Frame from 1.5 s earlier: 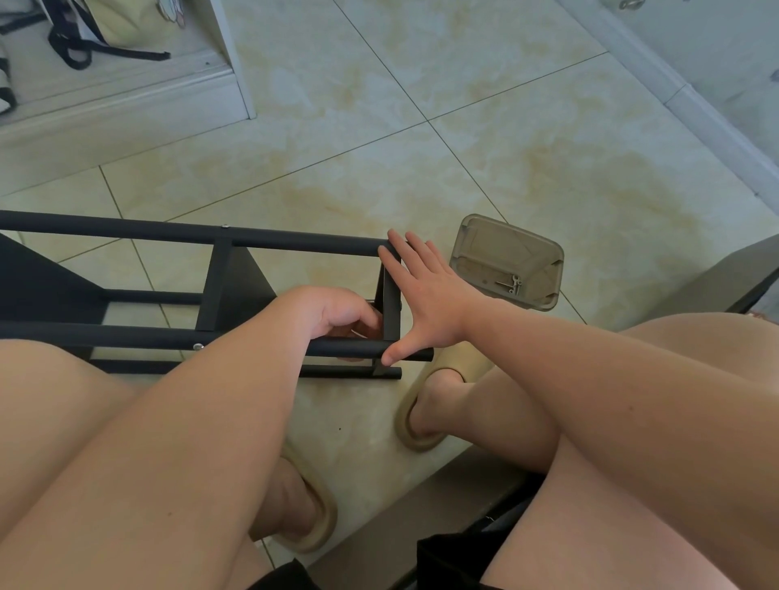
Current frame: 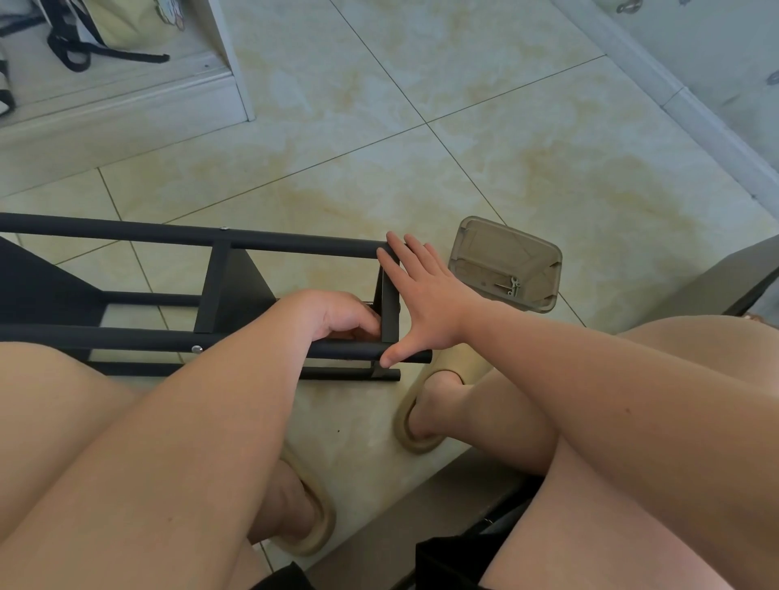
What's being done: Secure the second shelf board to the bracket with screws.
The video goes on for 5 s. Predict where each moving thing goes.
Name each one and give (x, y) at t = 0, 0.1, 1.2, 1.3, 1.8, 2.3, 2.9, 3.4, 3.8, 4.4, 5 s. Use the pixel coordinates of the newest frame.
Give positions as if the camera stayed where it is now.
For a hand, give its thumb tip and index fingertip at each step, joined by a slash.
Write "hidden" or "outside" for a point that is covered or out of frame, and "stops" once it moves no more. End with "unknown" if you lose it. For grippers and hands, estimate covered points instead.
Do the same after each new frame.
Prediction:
black metal shelf rack: (234, 298) (233, 298) (233, 299) (233, 299) (233, 298) (233, 288) (212, 222) (215, 217) (237, 227) (249, 239) (243, 235)
left hand: (381, 341)/(386, 343) (378, 341)/(385, 344) (384, 343)/(387, 347) (383, 343)/(389, 346) (386, 345)/(386, 348) (354, 270)/(367, 268) (233, 203)/(195, 155) (191, 241)/(190, 235) (182, 192)/(189, 183) (185, 170)/(191, 163) (200, 176)/(194, 151)
right hand: (375, 361)/(383, 246) (374, 361)/(383, 244) (374, 361)/(383, 244) (374, 361)/(383, 245) (374, 361)/(384, 245) (378, 332)/(378, 223) (357, 182)/(368, 162) (379, 177)/(375, 168) (399, 139)/(383, 130) (337, 127)/(333, 109) (322, 148)/(326, 120)

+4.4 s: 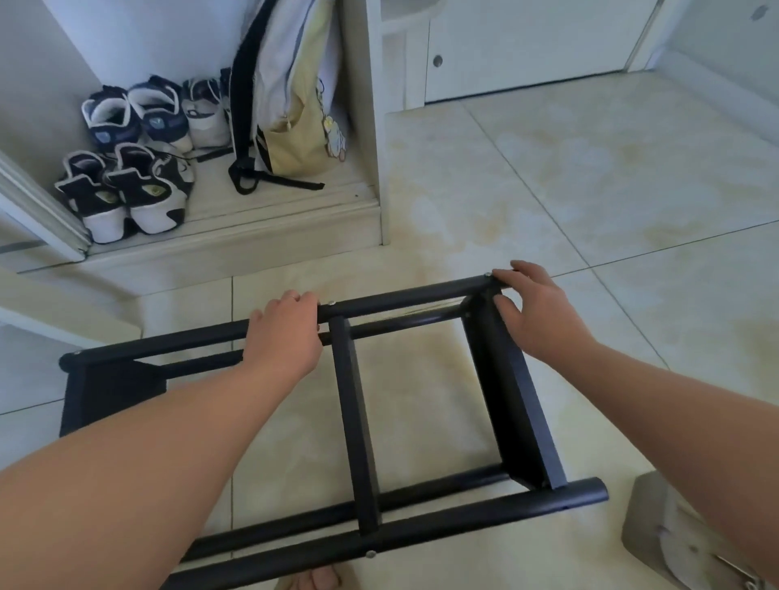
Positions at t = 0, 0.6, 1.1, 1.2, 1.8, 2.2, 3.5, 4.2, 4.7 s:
black metal shelf rack: (354, 420) (349, 407) (354, 395) (354, 395) (354, 395) (354, 395) (357, 388) stops
silver screw: hidden hidden hidden hidden hidden hidden (567, 474) (557, 477) (548, 477)
left hand: (303, 323)/(313, 313) (319, 328)/(320, 296) (562, 419)/(562, 387) (621, 463)/(620, 430) (692, 585)/(664, 570) (707, 575)/(689, 550) (531, 426)/(534, 452) (540, 437)/(533, 457) (540, 438)/(530, 456)
right hand: (501, 295)/(498, 268) (474, 314)/(483, 277) (698, 466)/(687, 405) (752, 506)/(738, 453) (752, 573)/(734, 556) (761, 545)/(754, 541) (582, 489)/(585, 487) (563, 494)/(565, 490) (551, 484)/(556, 489)

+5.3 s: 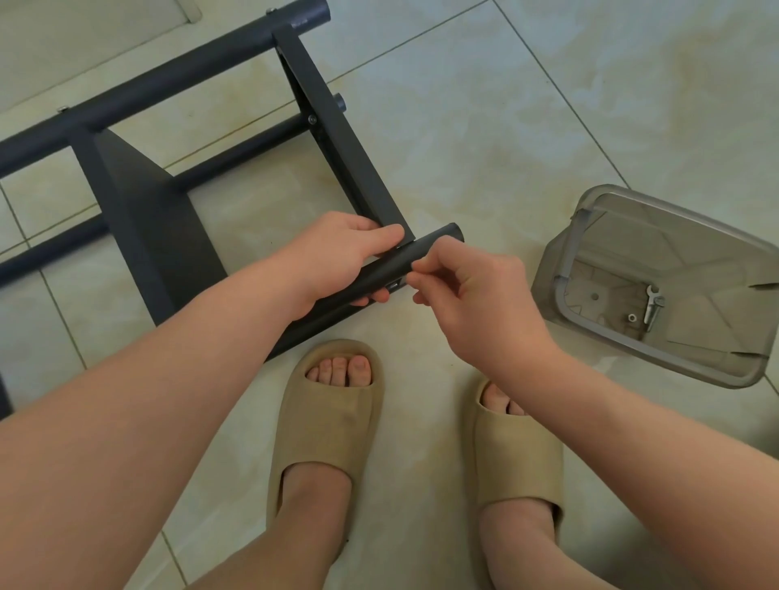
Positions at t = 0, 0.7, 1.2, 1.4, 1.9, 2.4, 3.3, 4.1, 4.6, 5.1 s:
black metal shelf rack: (151, 225) (150, 226) (151, 227) (150, 228) (152, 229) (154, 232) (160, 243) (173, 257) stops
translucent plastic container: (661, 285) (661, 285) (661, 285) (661, 285) (661, 285) (661, 285) (661, 285) (663, 281) (663, 282) (668, 255)
left hand: (403, 228)/(402, 253) (402, 226)/(402, 257) (402, 228)/(402, 258) (401, 227)/(402, 257) (402, 229)/(402, 256) (402, 230)/(398, 253) (397, 214)/(375, 228) (573, 318)/(573, 305) (567, 306)/(566, 300) (571, 281)/(575, 271)
right hand: (418, 274)/(425, 283) (417, 276)/(423, 283) (418, 274)/(423, 284) (418, 267)/(423, 278) (405, 272)/(425, 274) (408, 269)/(426, 271) (410, 266)/(439, 261) (638, 317)/(618, 306) (650, 326)/(628, 316) (646, 287)/(646, 282)

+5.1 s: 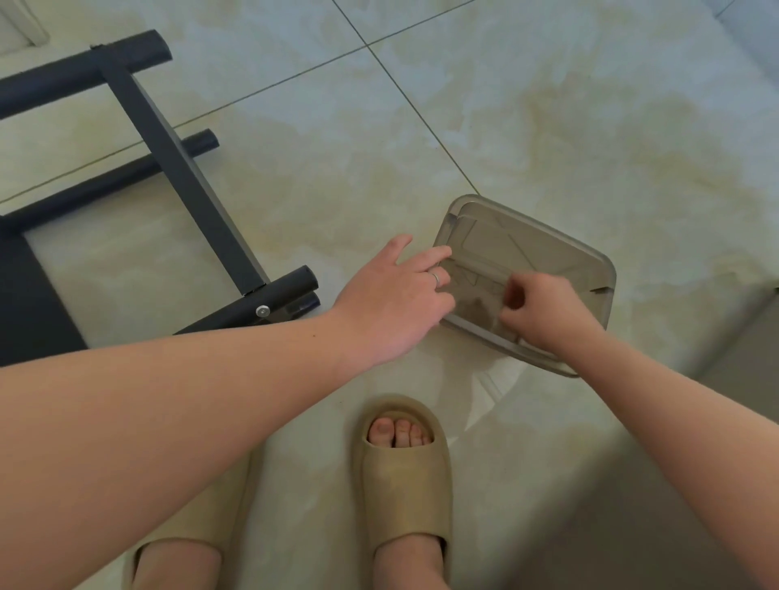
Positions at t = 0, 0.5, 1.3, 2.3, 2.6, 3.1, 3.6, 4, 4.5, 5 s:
black metal shelf rack: (24, 304) (24, 304) (31, 288) (46, 286) stops
translucent plastic container: (523, 282) (508, 299) stops
silver screw: (263, 311) (270, 312) (281, 312) hidden hidden hidden hidden hidden hidden hidden
left hand: (434, 313)/(440, 302) (328, 181)/(387, 213) (206, 272)/(228, 267) (249, 319)/(262, 315) (252, 322)/(260, 318) (260, 320)/(267, 320) (258, 316)/(264, 319) (252, 324)/(263, 319) (256, 326)/(269, 322) (263, 323)/(278, 325)
right hand: (509, 312)/(508, 307) (374, 226)/(367, 214) (255, 334)/(196, 240) (242, 365)/(175, 218) (242, 362)/(181, 221) (244, 360)/(186, 225) stops

